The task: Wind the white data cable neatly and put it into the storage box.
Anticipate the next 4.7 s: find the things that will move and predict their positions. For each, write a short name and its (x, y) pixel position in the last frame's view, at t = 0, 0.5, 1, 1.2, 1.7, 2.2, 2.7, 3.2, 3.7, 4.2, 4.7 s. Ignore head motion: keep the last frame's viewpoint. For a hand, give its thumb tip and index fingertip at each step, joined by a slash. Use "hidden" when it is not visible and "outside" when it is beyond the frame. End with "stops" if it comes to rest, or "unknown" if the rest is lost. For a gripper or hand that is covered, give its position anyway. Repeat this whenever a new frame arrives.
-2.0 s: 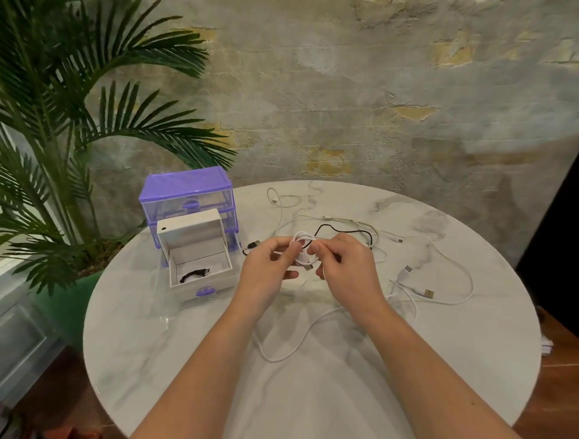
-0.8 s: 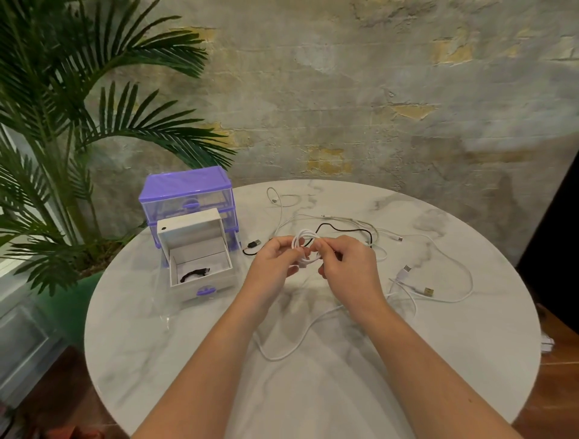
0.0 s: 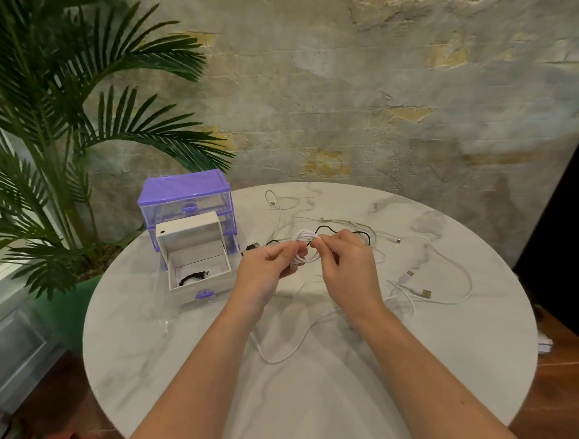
white data cable: (306, 246) (275, 226) (279, 228) (286, 231) (314, 243) (324, 250) (309, 248) (292, 233) (265, 209) (268, 210) (296, 224)
left hand: (295, 242)/(307, 244) (259, 226)/(267, 221) (263, 229)/(267, 222) (270, 232)/(275, 225) (298, 245)/(304, 239) (309, 250)/(319, 247) (296, 244)/(303, 241) (279, 231)/(286, 228) (248, 203)/(255, 199) (250, 205)/(256, 201) (283, 220)/(285, 214)
right hand: (318, 239)/(312, 244) (318, 262)/(314, 262) (308, 279)/(305, 275) (325, 253)/(324, 259) (354, 226)/(344, 229) (350, 239)/(345, 238) (327, 240)/(311, 237) (301, 284)/(299, 262) (353, 325)/(331, 318) (328, 328)/(329, 308) (296, 239)/(292, 239)

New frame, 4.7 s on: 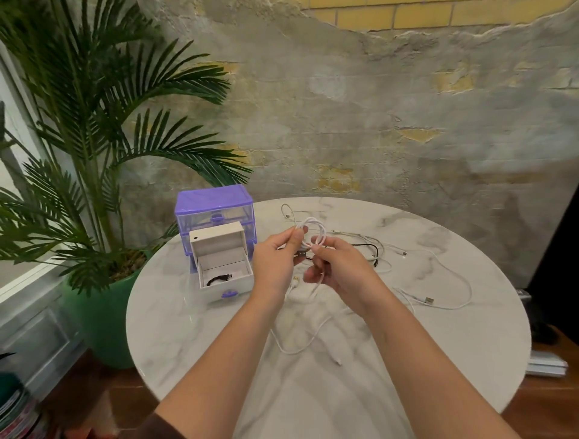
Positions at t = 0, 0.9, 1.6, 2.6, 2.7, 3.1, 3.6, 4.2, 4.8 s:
white data cable: (312, 234) (307, 256) (303, 273) (301, 233) (310, 233) (320, 238) (320, 242) (307, 240) (289, 226)
left hand: (301, 230)/(302, 226) (303, 239)/(297, 254) (309, 256)/(313, 260) (292, 219)/(298, 218) (300, 218)/(304, 217) (313, 226)/(315, 223) (307, 234)/(313, 236) (294, 230)/(303, 232) (274, 221)/(280, 220)
right hand: (312, 247)/(308, 247) (327, 253)/(316, 260) (315, 256)/(324, 276) (333, 240)/(335, 232) (330, 230)/(331, 222) (323, 235)/(322, 227) (311, 255)/(321, 240) (326, 262)/(327, 255) (359, 260)/(362, 261)

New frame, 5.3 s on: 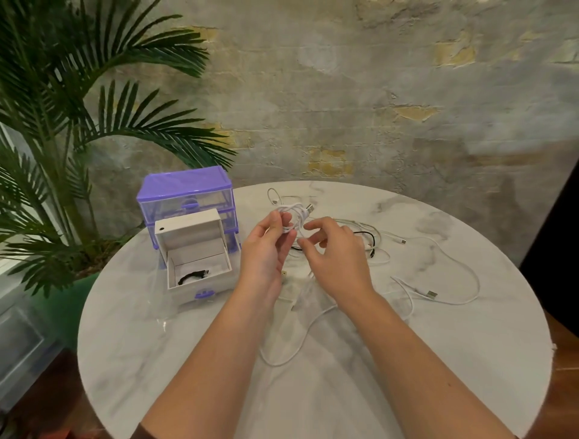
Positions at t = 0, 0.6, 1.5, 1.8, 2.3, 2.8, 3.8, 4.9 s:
white data cable: (294, 218) (295, 230) (304, 238) (301, 242) (309, 250) (309, 246) (289, 227) (289, 229)
left hand: (277, 212)/(285, 211) (283, 218)/(290, 230) (304, 219)/(303, 233) (299, 219)/(309, 231) (310, 231)/(315, 243) (306, 226)/(313, 233) (278, 214)/(288, 221) (280, 218)/(288, 218)
right hand: (300, 234)/(304, 225) (307, 225)/(318, 235) (313, 226)/(311, 227) (321, 226)/(313, 210) (339, 236)/(334, 233) (336, 227)/(330, 228) (312, 272)/(313, 254) (309, 242)/(313, 260)

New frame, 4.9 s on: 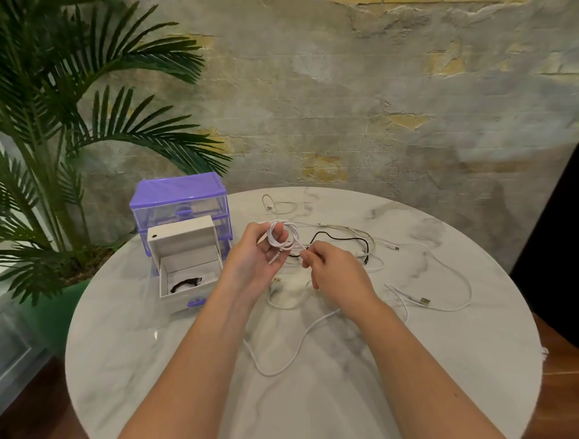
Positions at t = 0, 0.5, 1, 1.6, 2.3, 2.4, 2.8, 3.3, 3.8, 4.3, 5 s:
white data cable: (283, 236) (298, 238) (291, 234) (301, 234) (298, 232) (300, 234) (305, 243) (299, 245) (293, 249) (289, 254) (291, 255)
left hand: (274, 226)/(282, 226) (288, 225)/(290, 224) (280, 224)/(283, 225) (287, 225)/(295, 228) (288, 227)/(296, 228) (287, 224)/(297, 229) (288, 238)/(302, 231) (289, 224)/(297, 246) (286, 227)/(301, 240) (287, 226)/(294, 248) (283, 227)/(293, 245)
right hand: (303, 249)/(307, 267) (319, 236)/(312, 243) (308, 245)/(306, 240) (317, 241)/(311, 233) (301, 247)/(289, 227) (290, 244)/(286, 229) (300, 251)/(312, 230) (295, 263)/(304, 234) (295, 276)/(288, 260) (290, 275)/(288, 259) (298, 272)/(290, 256)

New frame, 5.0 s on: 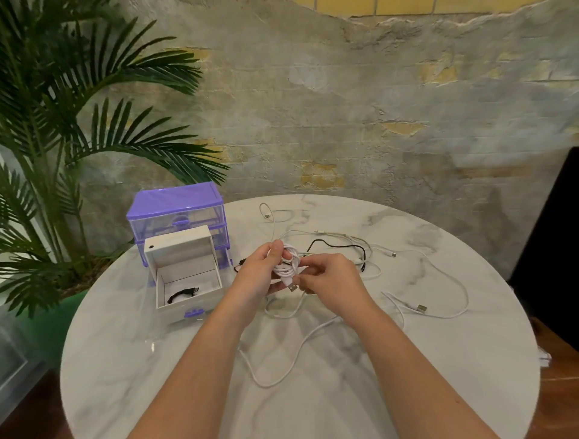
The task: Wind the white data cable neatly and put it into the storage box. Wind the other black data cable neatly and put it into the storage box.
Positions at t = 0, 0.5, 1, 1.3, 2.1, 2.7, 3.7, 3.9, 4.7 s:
white data cable: (287, 264) (288, 255) (289, 253) (285, 254) (224, 262) (166, 291) (179, 293) stops
black data cable: (318, 240) (318, 240) (318, 240) (318, 240) (318, 240) (318, 240) (318, 240) (276, 255) (277, 236)
left hand: (279, 236)/(290, 254) (280, 235)/(294, 246) (282, 239)/(296, 249) (274, 233)/(282, 254) (197, 257)/(203, 263) (152, 291)/(153, 285) (166, 280)/(165, 273) (226, 269)/(228, 264) (266, 243)/(263, 244)
right hand: (295, 281)/(287, 265) (294, 266)/(291, 255) (293, 262)/(293, 251) (294, 261)/(295, 248) (245, 260)/(242, 249) (190, 277)/(180, 277) (230, 270)/(226, 271) (276, 257)/(277, 267) (276, 235)/(273, 233)

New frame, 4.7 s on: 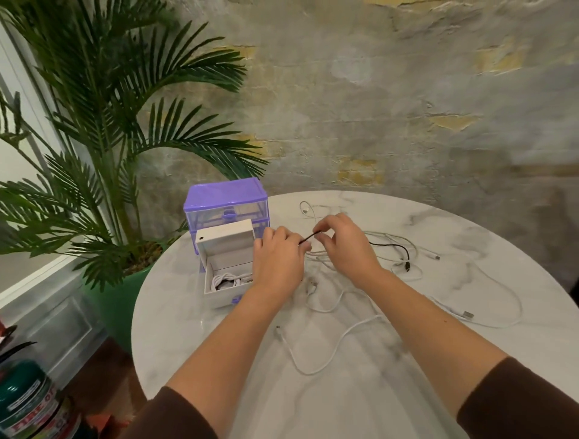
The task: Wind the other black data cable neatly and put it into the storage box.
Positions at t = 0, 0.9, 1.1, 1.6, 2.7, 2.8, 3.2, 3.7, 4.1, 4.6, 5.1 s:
black data cable: (317, 233) (349, 208) (360, 219) (335, 254) (331, 253) (327, 259) (321, 254) (322, 242) (336, 245) (316, 226) (313, 245)
left hand: (307, 239)/(304, 240) (296, 208)/(312, 206) (297, 216)/(311, 230) (290, 218)/(302, 229) (296, 224)/(314, 216) (295, 220)/(312, 211) (304, 223)/(318, 222) (318, 231)/(333, 238) (330, 240)/(345, 258) (301, 225)/(308, 228) (305, 224)/(322, 223)
right hand: (317, 231)/(314, 230) (378, 206)/(362, 216) (388, 226)/(382, 219) (331, 269)/(339, 241) (344, 252)/(336, 257) (333, 256)/(328, 263) (335, 253)/(342, 271) (339, 244)/(340, 261) (345, 224)/(342, 233) (340, 243)/(327, 242) (324, 256)/(333, 274)

